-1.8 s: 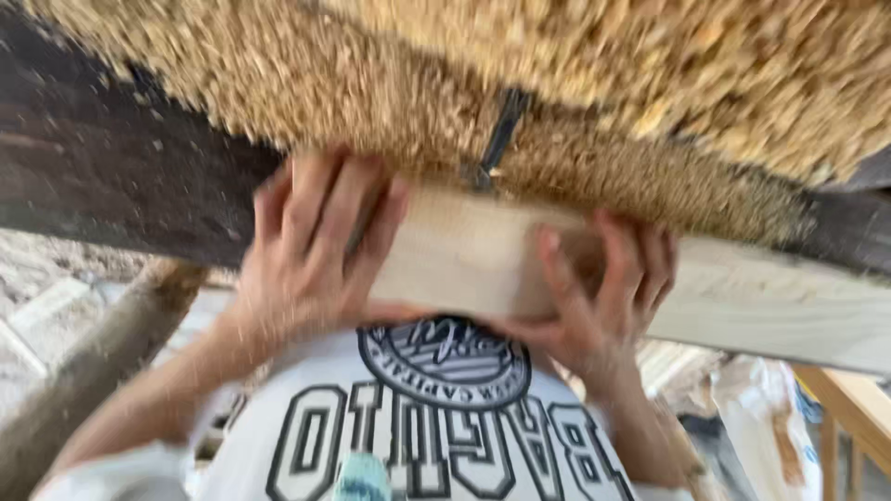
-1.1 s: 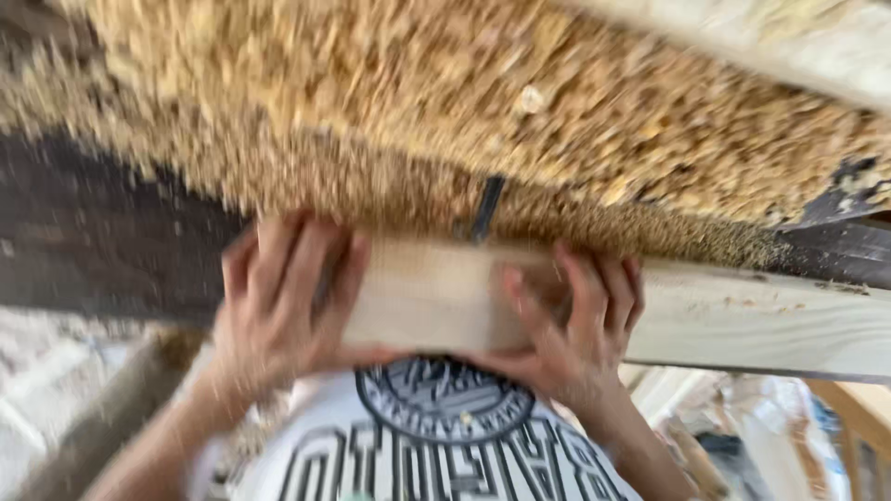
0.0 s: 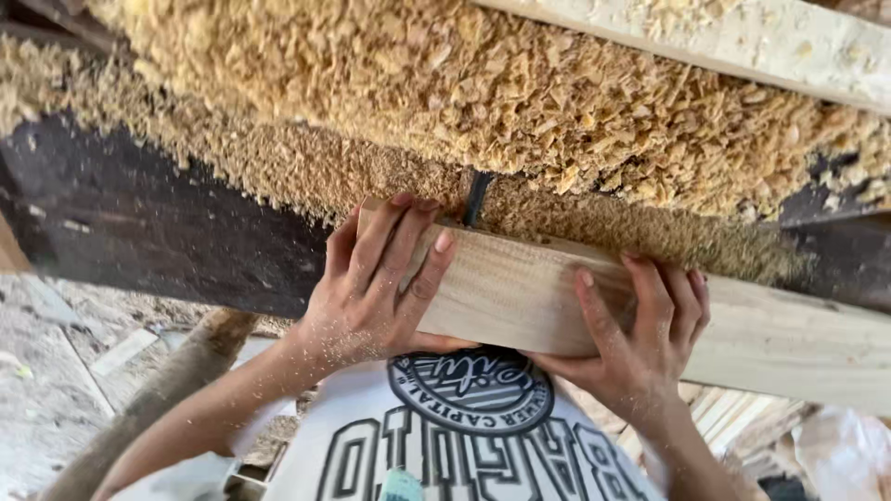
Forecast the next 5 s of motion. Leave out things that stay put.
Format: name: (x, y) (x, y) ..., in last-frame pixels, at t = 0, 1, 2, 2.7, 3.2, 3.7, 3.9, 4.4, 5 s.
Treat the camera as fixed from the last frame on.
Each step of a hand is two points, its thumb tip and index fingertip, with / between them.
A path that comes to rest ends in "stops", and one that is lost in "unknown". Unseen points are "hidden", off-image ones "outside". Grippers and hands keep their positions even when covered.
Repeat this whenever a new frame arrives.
pale wooden plank: (682, 327) (509, 499) (70, 423) outside hidden hidden hidden hidden hidden
pale wooden plank: hidden (123, 186) (123, 186) (123, 186) (123, 186) (231, 209) (200, 250) (153, 280) (179, 272)
left hand: (473, 354)/(449, 233) (332, 425)/(238, 394) (274, 437)/(222, 427) (72, 189)/(32, 177) (253, 203)/(257, 237) (257, 217)/(265, 227) (221, 282)/(252, 251) (220, 314)/(263, 293) (181, 301)/(249, 261)
right hand: (523, 360)/(580, 275) (609, 358)/(587, 300) (112, 328)/(151, 300) (303, 309)/(311, 287) (458, 267)/(466, 254) (413, 277)/(423, 258) (315, 315)/(321, 287) (230, 353)/(222, 322) (210, 380)/(223, 358)

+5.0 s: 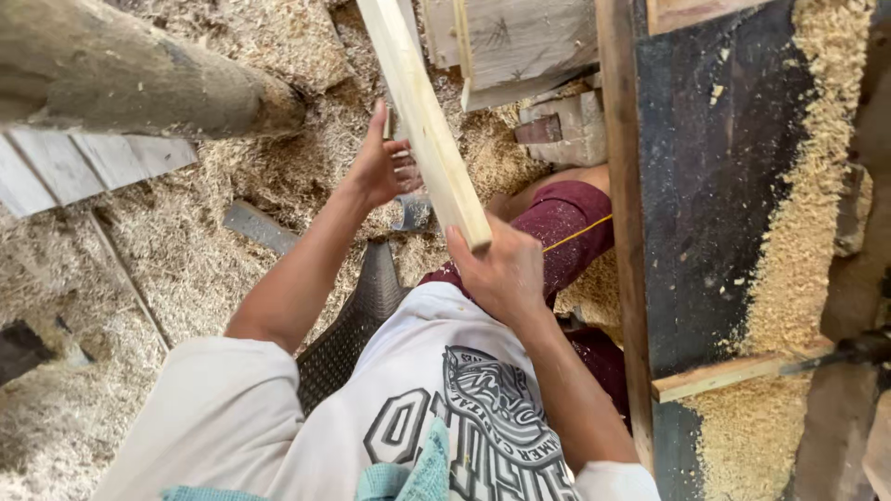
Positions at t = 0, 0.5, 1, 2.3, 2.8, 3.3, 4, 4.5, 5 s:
pale wooden plank: (404, 77) (433, 155) (557, 187) (699, 201) (711, 200) (724, 198) (662, 230) (650, 188) (653, 178)
left hand: (380, 93)/(425, 143) (394, 113)/(435, 113) (561, 157)/(567, 114) (673, 212)/(631, 218) (457, 220)/(449, 188) (694, 413)/(768, 321) (646, 394)/(706, 314) (654, 361)/(698, 282) (671, 364)/(718, 283)
right hand: (450, 223)/(460, 218) (584, 427)/(604, 396) outside/(701, 481) outside unknown

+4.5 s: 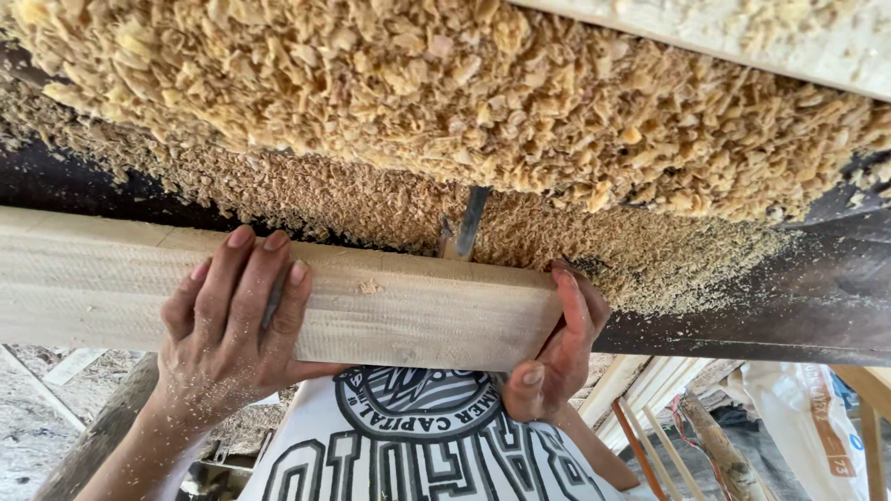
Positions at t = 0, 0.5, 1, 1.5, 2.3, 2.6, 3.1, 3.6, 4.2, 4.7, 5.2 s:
pale wooden plank: (153, 285) (138, 274) (136, 270) (126, 270) (112, 249) (115, 262) (113, 270) (153, 269) (154, 262) (136, 275) (153, 275)
left hand: (358, 362)/(298, 258) (356, 366)/(298, 248) (352, 365)/(301, 248) (351, 365)/(304, 240) (360, 341)/(300, 213) (378, 342)/(337, 213) (385, 362)/(353, 251) (389, 356)/(355, 252) (389, 344)/(355, 239) (389, 364)/(352, 244) (398, 365)/(373, 259)
right hand: (535, 369)/(563, 281) (501, 306)/(558, 265) (503, 303)/(562, 264) (510, 297)/(563, 256) (513, 274)/(577, 227) (505, 283)/(564, 233) (512, 307)/(561, 267) (516, 306)/(567, 268) (527, 293)/(581, 252) (522, 304)/(569, 266) (529, 310)/(575, 275)

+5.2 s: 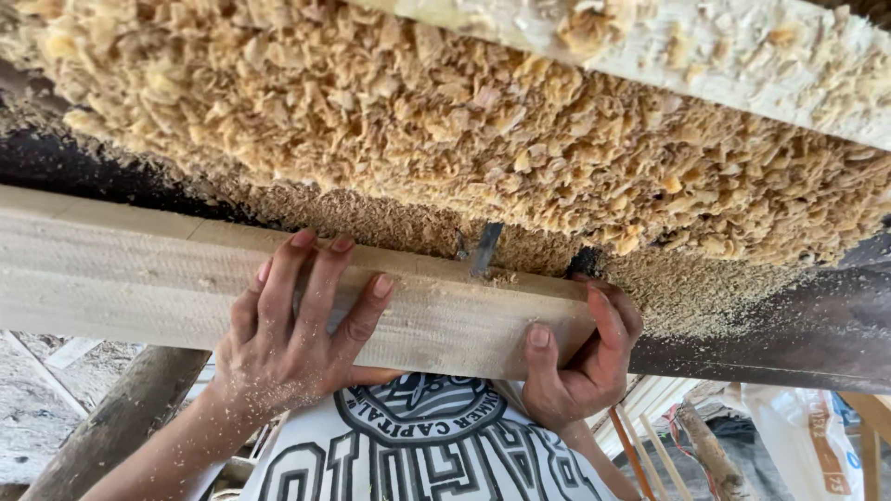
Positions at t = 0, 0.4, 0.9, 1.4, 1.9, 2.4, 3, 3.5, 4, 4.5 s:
pale wooden plank: (167, 278) (175, 275) (170, 268) (177, 284) (198, 283) (197, 277) (199, 289) (214, 290) (213, 283) (205, 290)
left hand: (408, 375)/(388, 269) (413, 370)/(386, 265) (416, 362)/(392, 254) (418, 377)/(398, 271) (425, 377)/(407, 271) (434, 369)/(410, 261) (430, 388)/(411, 280) (439, 386)/(424, 281) (447, 373)/(425, 267) (436, 388)/(418, 276)
right hand: (542, 326)/(591, 293) (548, 319)/(596, 287) (568, 299)/(620, 259) (546, 338)/(612, 295) (548, 328)/(618, 287) (559, 312)/(628, 272) (547, 329)/(614, 293) (563, 328)/(624, 289) (569, 317)/(635, 275) (564, 329)/(631, 290)

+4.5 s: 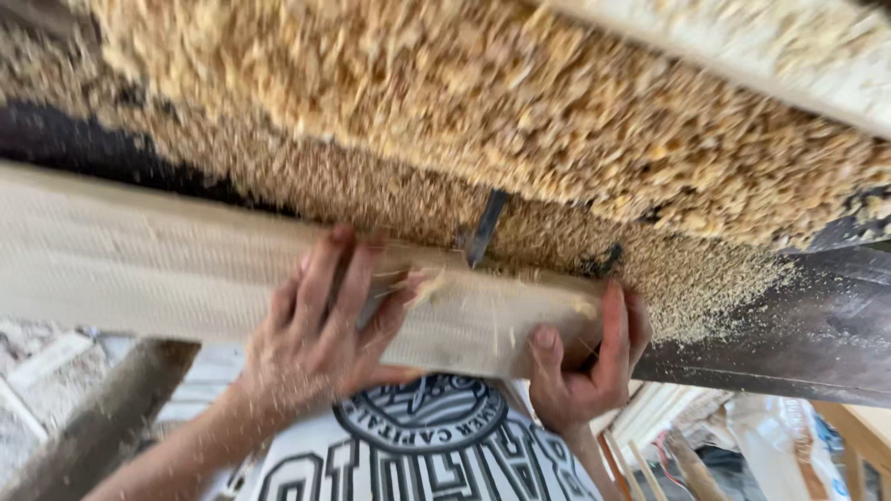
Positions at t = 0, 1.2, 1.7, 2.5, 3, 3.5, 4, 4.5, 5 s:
pale wooden plank: (202, 271) (214, 265) (207, 270) (218, 273) (232, 270) (234, 259) (205, 271) (212, 270) (204, 259)
left hand: (427, 381)/(414, 266) (447, 365)/(429, 258) (441, 372)/(414, 258) (455, 376)/(433, 267) (452, 372)/(432, 265) (454, 361)/(435, 256) (434, 371)/(424, 258) (429, 370)/(410, 261) (411, 368)/(389, 255)
right hand: (554, 323)/(618, 285) (567, 311)/(631, 271) (562, 323)/(628, 283) (570, 323)/(633, 288) (578, 318)/(639, 279) (587, 307)/(654, 268) (568, 321)/(628, 283) (554, 316)/(614, 279) (540, 314)/(599, 275)

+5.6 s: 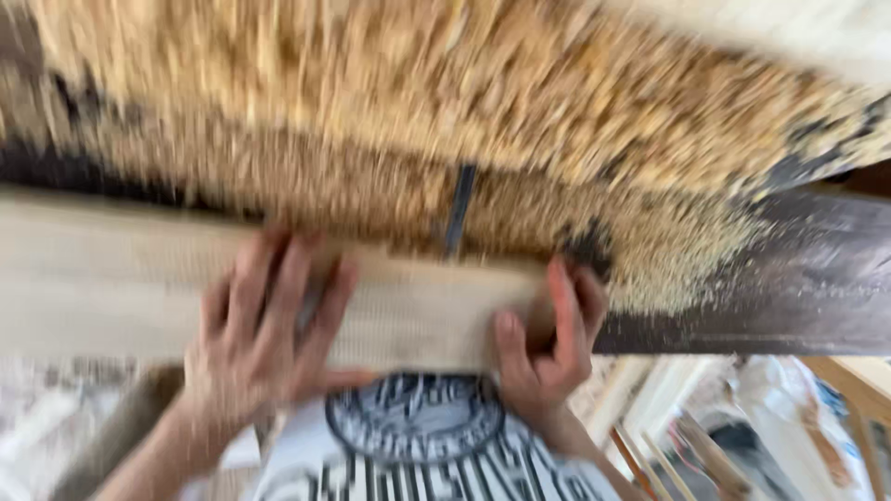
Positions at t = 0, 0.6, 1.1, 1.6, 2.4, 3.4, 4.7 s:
pale wooden plank: (160, 283) (152, 275) (132, 277) (134, 271) (196, 260) (115, 263) (196, 355)
left hand: (384, 376)/(346, 251) (372, 358)/(330, 239) (369, 365)/(326, 242) (353, 362)/(316, 244) (428, 361)/(405, 243) (356, 351)/(310, 217) outside
right hand: (518, 292)/(574, 246) (499, 302)/(549, 253) (496, 303)/(545, 251) (489, 298)/(538, 251) (562, 289)/(599, 253) (490, 282)/(536, 228) (738, 430)/(778, 413)

